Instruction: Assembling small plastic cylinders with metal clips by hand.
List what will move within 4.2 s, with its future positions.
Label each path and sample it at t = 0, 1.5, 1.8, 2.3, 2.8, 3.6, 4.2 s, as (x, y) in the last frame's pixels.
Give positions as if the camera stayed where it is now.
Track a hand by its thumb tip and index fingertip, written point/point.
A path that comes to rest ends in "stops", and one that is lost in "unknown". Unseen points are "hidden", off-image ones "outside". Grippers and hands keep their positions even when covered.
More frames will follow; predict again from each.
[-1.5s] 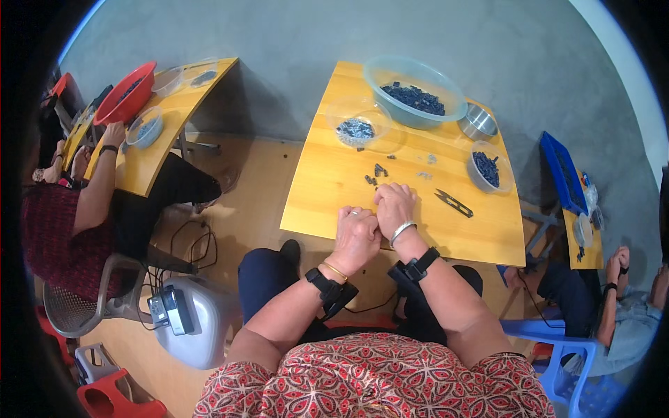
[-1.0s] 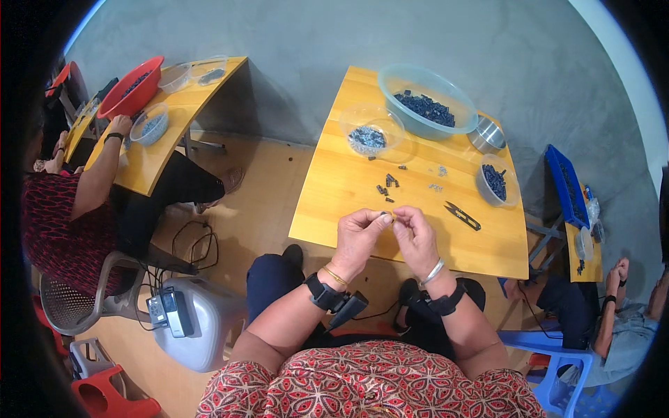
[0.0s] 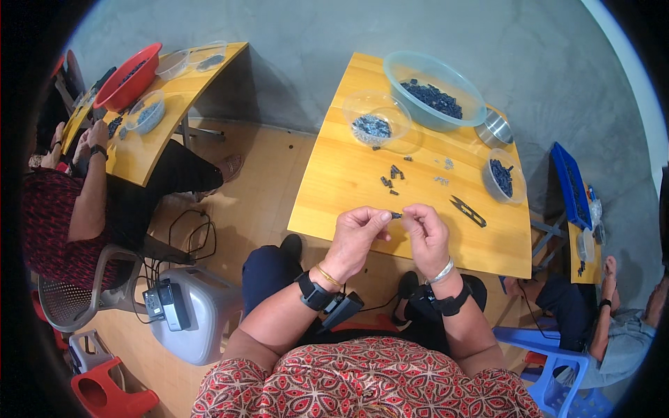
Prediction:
black thread snips: (468, 211) (468, 211) (463, 207) (486, 239) (488, 356) (472, 341) hidden
small dark plastic cylinder: (396, 215) (409, 227) (414, 235) (441, 272) (457, 309) (453, 299) (445, 278)
left hand: (385, 216)/(388, 222) (399, 232)/(406, 233) (404, 238)/(416, 244) (425, 276)/(438, 278) (440, 319)/(458, 308) (440, 312)/(449, 298) (436, 288)/(440, 277)
right hand: (408, 220)/(407, 214) (415, 227)/(415, 224) (471, 209)/(474, 203) (477, 244)/(480, 239) (471, 347)/(483, 328) (463, 329)/(486, 305) (452, 316)/(468, 292)

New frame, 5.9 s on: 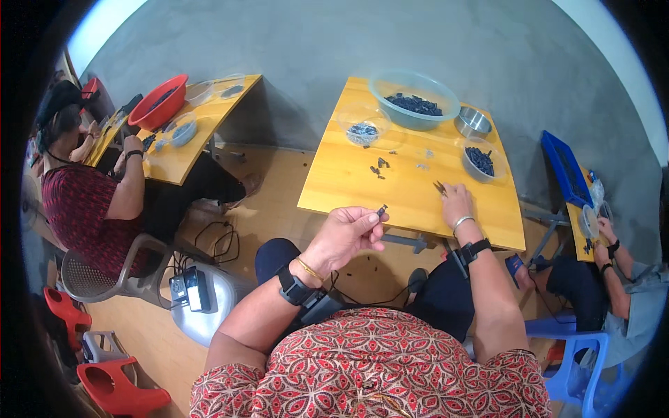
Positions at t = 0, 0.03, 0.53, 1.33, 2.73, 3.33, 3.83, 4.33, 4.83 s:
small dark plastic cylinder: (382, 211) (382, 211) (396, 221) (399, 236) hidden hidden hidden hidden hidden
left hand: (373, 217)/(384, 222) (374, 217)/(384, 222) (387, 225)/(396, 230) (393, 235)/(399, 239) (372, 186)/(381, 190) (361, 187)/(369, 188) (358, 182)/(366, 179) (362, 184)/(370, 181) (366, 189)/(370, 191)
right hand: (441, 199)/(444, 188) (441, 199)/(443, 188) (393, 237)/(394, 205) (397, 247)/(395, 227) (394, 159)/(389, 155) (392, 163)/(377, 156) (387, 169)/(385, 165) (388, 173)/(387, 170) (395, 169)/(395, 166)

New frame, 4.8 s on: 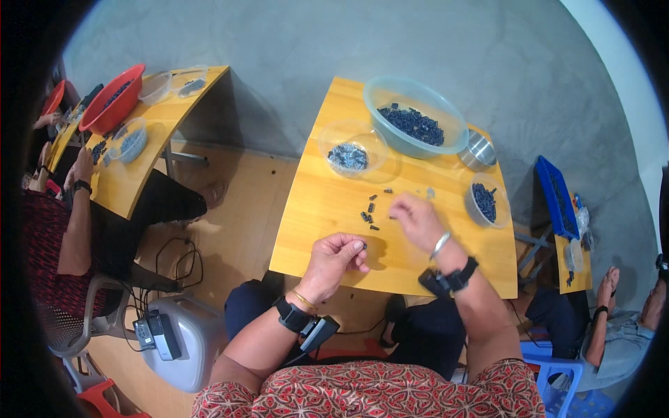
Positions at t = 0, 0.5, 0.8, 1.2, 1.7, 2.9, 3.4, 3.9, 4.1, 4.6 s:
small dark plastic cylinder: (364, 247) (366, 247) (367, 247) (371, 243) (372, 239) (376, 244) (373, 243) (378, 248) (382, 248) (385, 252)
small dark plastic cylinder: (388, 191) (389, 192) (392, 197) (403, 206) (407, 214) stops
left hand: (358, 245)/(363, 247) (359, 247)/(364, 246) (360, 248)/(365, 247) (365, 242)/(370, 241) (365, 238)/(373, 236) (373, 248)/(379, 239) (372, 248)/(378, 239) (381, 255)/(387, 245) (381, 257)/(384, 246) (382, 259)/(385, 253)
right hand: (393, 216)/(394, 213) (391, 188)/(391, 188) (396, 195)/(397, 195) (409, 205)/(405, 202) (414, 208)/(414, 205) (395, 240)/(392, 237) (388, 246)/(385, 243) (397, 241)/(393, 239) (395, 245)/(394, 242) (393, 250)/(394, 248)

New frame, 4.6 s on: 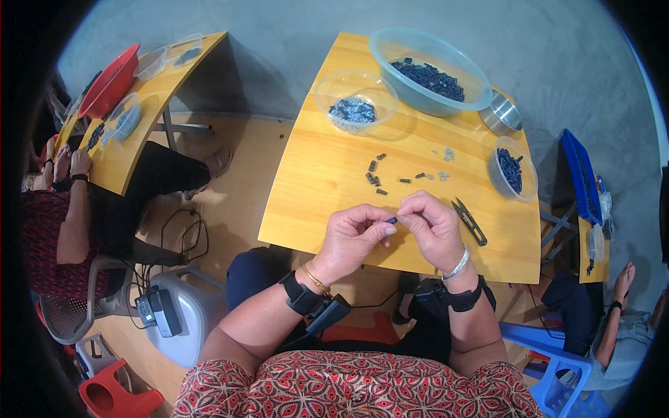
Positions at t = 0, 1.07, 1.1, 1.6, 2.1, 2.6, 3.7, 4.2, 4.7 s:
right hand: (402, 219)/(403, 217) (401, 229)/(390, 197) (400, 230)/(388, 197) (396, 233)/(387, 200) (431, 181)/(429, 179) (428, 177)/(428, 177) (400, 222)/(402, 221) (398, 225)/(395, 221) (395, 227)/(399, 223)

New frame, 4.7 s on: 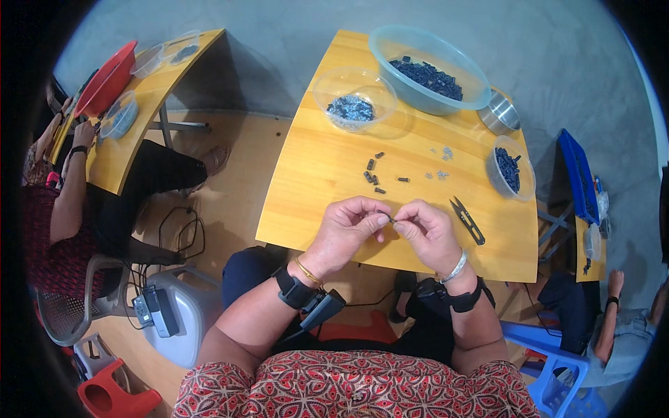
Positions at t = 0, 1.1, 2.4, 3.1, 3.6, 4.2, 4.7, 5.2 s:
small dark plastic cylinder: (390, 218) hidden hidden (387, 205) (394, 215) (394, 213) (434, 210) hidden
left hand: (383, 220)/(389, 214) (392, 238)/(394, 233) (380, 231)/(379, 234) (389, 211)/(396, 207) (382, 213)/(386, 219) (378, 210)/(382, 221) (382, 216)/(387, 223) (405, 262)/(399, 266)
right hand: (394, 227)/(398, 223) (405, 195)/(401, 191) (394, 196)/(391, 203) (399, 218)/(404, 212) (404, 216)/(405, 213) (412, 211)/(407, 204) (437, 215)/(438, 209) (442, 176)/(439, 167)

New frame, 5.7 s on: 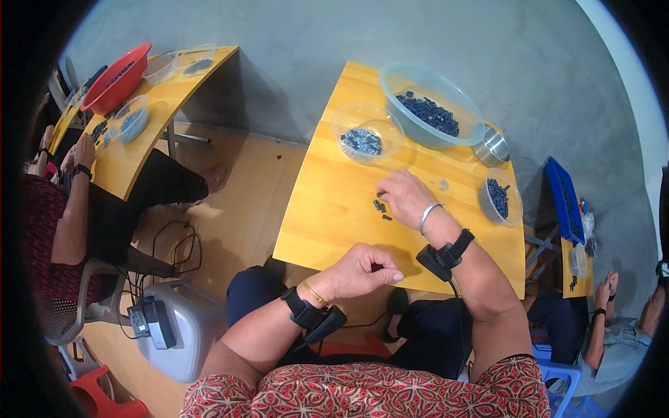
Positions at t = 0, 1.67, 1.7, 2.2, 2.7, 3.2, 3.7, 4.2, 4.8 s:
small dark plastic cylinder: (379, 194) (387, 235) (387, 234) (387, 234) (387, 233) (386, 234) (389, 238) stops
small metal clip: hidden (414, 223) (414, 223) (416, 226) (400, 233) (392, 238) (398, 236) hidden hidden
left hand: (399, 279)/(395, 282) (380, 238)/(387, 236) (380, 238)/(386, 235) (379, 237)/(386, 234) (379, 236)/(386, 234) (385, 241)/(390, 234) (387, 245)/(390, 240) stops
right hand: (387, 197)/(381, 193) (418, 223)/(418, 217) (417, 225)/(417, 218) (418, 230)/(415, 223) (402, 235)/(402, 228) (397, 238)/(397, 234) (400, 237)/(403, 233) (400, 242)/(399, 242) (410, 244)/(398, 221)

